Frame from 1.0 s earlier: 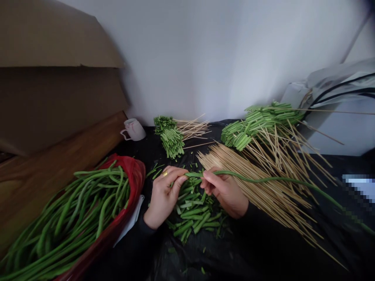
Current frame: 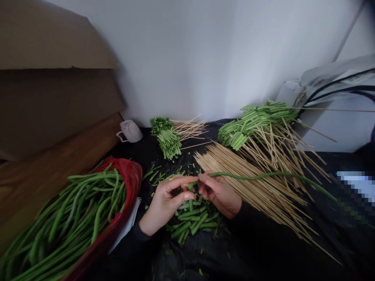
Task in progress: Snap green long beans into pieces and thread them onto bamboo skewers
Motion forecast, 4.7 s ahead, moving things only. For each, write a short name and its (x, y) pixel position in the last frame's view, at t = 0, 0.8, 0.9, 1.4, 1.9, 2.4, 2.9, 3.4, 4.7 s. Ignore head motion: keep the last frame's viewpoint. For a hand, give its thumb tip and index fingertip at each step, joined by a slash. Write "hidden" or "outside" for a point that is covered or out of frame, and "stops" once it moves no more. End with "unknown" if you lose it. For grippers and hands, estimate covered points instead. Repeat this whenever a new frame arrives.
green long bean: (267, 176) (272, 174) (269, 174) (268, 178) (265, 177) (255, 186) (248, 199) (246, 206) (245, 201)
left hand: (198, 195)/(199, 181) (176, 171)/(175, 161) (168, 167)/(171, 157) (194, 188)/(191, 193) (199, 195)/(193, 194) (190, 183)/(188, 190) (185, 177)/(184, 184) (185, 176)/(185, 182) (185, 177)/(181, 183)
right hand: (199, 174)/(201, 184) (199, 175)/(201, 184) (199, 176)/(202, 185) (197, 178)/(200, 180) (198, 174)/(202, 179) (200, 175)/(206, 186) (195, 180)/(200, 191) (192, 185)/(195, 195) (192, 183)/(194, 194)

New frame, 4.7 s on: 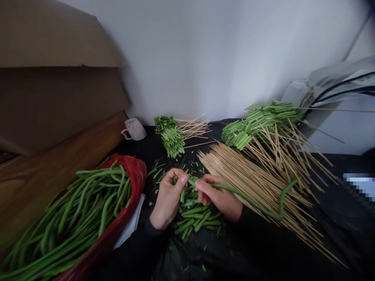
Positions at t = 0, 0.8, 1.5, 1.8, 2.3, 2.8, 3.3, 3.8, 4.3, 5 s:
green long bean: (249, 200) (251, 198) (248, 202) (249, 202) (250, 204) (249, 213) (250, 201) (243, 174) (241, 176) (236, 184)
left hand: (190, 175)/(185, 180) (185, 172)/(185, 175) (188, 183)/(190, 183) (190, 182)/(191, 184) (188, 178)/(188, 177) (189, 185)/(191, 187) (193, 186)/(195, 179) (187, 179)/(189, 174) (187, 179)/(188, 178) (181, 170)/(179, 176)
right hand: (196, 181)/(198, 192) (200, 176)/(204, 189) (196, 183)/(201, 194) (197, 181)/(202, 192) (199, 179)/(204, 189) (197, 185)/(202, 196) (201, 177)/(204, 186) (210, 167)/(210, 166) (207, 169)/(208, 172) (199, 179)/(201, 184)

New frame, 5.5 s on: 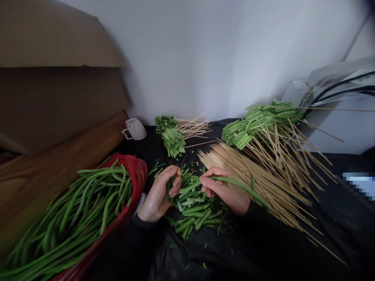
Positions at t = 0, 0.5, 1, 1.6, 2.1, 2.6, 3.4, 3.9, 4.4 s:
green long bean: (237, 183) (235, 176) (236, 171) (232, 184) (230, 176) (230, 175) (229, 204) (230, 208) (235, 178)
handful of snapped bean pieces: (169, 187) (180, 185) (181, 186) (165, 183) (184, 188) (183, 186) (173, 177) (182, 184) (178, 181)
left hand: (179, 168)/(181, 176) (198, 186)/(194, 193) (197, 186)/(195, 189) (170, 163)/(170, 174) (202, 191)/(198, 194) (199, 185)/(196, 189) (185, 170)/(185, 175) (195, 180)/(193, 182) (188, 174)/(190, 179)
right hand: (201, 179)/(203, 182) (202, 178)/(203, 179) (206, 174)/(209, 177) (198, 184)/(201, 186) (200, 180)/(202, 182) (203, 175)/(205, 178) (195, 192)/(192, 191) (199, 189)/(197, 199) (207, 173)/(207, 181)

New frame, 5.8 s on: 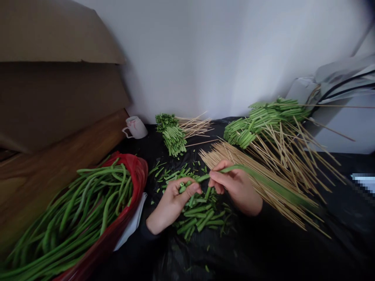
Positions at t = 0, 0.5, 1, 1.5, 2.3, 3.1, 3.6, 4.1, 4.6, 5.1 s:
green long bean: (252, 173) (254, 200) (246, 197) (234, 180) (229, 179) (226, 180) (198, 156) (197, 158) (211, 162) (215, 170)
handful of snapped bean pieces: (184, 188) (171, 185) (184, 187) (188, 191) (179, 183) (181, 186) (181, 183) (182, 182) (185, 186) (188, 191)
left hand: (201, 185)/(201, 196) (177, 165)/(177, 175) (202, 189)/(197, 197) (207, 194)/(203, 197) (191, 176)/(192, 182) (196, 180)/(196, 185) (199, 181)/(194, 184) (196, 180)/(192, 182) (202, 184)/(199, 188) (208, 194)/(205, 202)
right hand: (209, 173)/(213, 176) (204, 178)/(207, 182) (202, 183)/(203, 183) (201, 184)/(205, 186) (206, 177)/(212, 183) (202, 186)/(208, 189) (201, 182)/(205, 189) (198, 195)/(198, 200) (206, 190)/(207, 194) (205, 178)/(205, 182)

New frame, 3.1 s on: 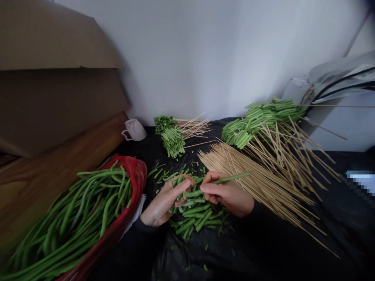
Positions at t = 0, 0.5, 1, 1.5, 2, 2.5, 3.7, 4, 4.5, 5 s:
green long bean: (223, 180) (196, 157) (195, 158) (208, 162) (212, 170) (212, 179) (207, 180) (206, 187) (185, 172) (187, 173)
handful of snapped bean pieces: (179, 187) (180, 184) (181, 183) (184, 186) (187, 192) (178, 183) (184, 191) (179, 191) (176, 184) (177, 183)
left hand: (193, 181)/(194, 186) (196, 181)/(192, 185) (194, 180)/(191, 183) (200, 185)/(197, 189) (205, 194)/(203, 202) (191, 177)/(189, 188) (203, 194)/(198, 197) (196, 184)/(196, 194) (193, 178)/(185, 184) (192, 179)/(186, 183)
right hand: (200, 186)/(205, 190) (198, 182)/(202, 190) (196, 196)/(196, 200) (204, 190)/(204, 194) (202, 178)/(203, 183) (202, 176)/(204, 179) (203, 179)/(203, 181) (204, 176)/(206, 184) (195, 190)/(198, 196) (198, 197)/(197, 203)

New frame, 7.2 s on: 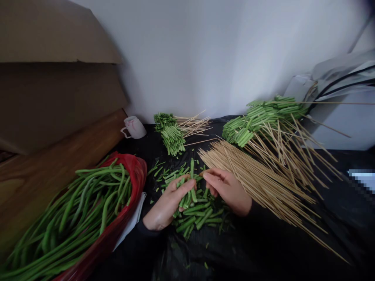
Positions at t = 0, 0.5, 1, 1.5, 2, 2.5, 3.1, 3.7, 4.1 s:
green long bean: (192, 176) (203, 182) (193, 178) (193, 179) (195, 176) (195, 178) (197, 183) (191, 179) (196, 182)
handful of snapped bean pieces: (182, 188) (185, 191) (178, 190) (177, 185) (174, 180) (178, 187) (180, 189) (173, 180) (180, 184)
left hand: (198, 180)/(193, 190) (204, 193)/(201, 199) (188, 176)/(186, 179) (183, 171)/(184, 182) (189, 174)/(187, 172) (198, 188)/(193, 186) (200, 188)/(195, 187) (189, 174)/(185, 176) (197, 181)/(195, 181)
right hand: (204, 175)/(204, 181) (204, 174)/(203, 176) (199, 183)/(201, 184) (198, 184)/(201, 186) (203, 179)/(204, 184) (197, 187)/(197, 179) (203, 183)/(202, 188) (195, 188)/(193, 193) (205, 187)/(204, 195)

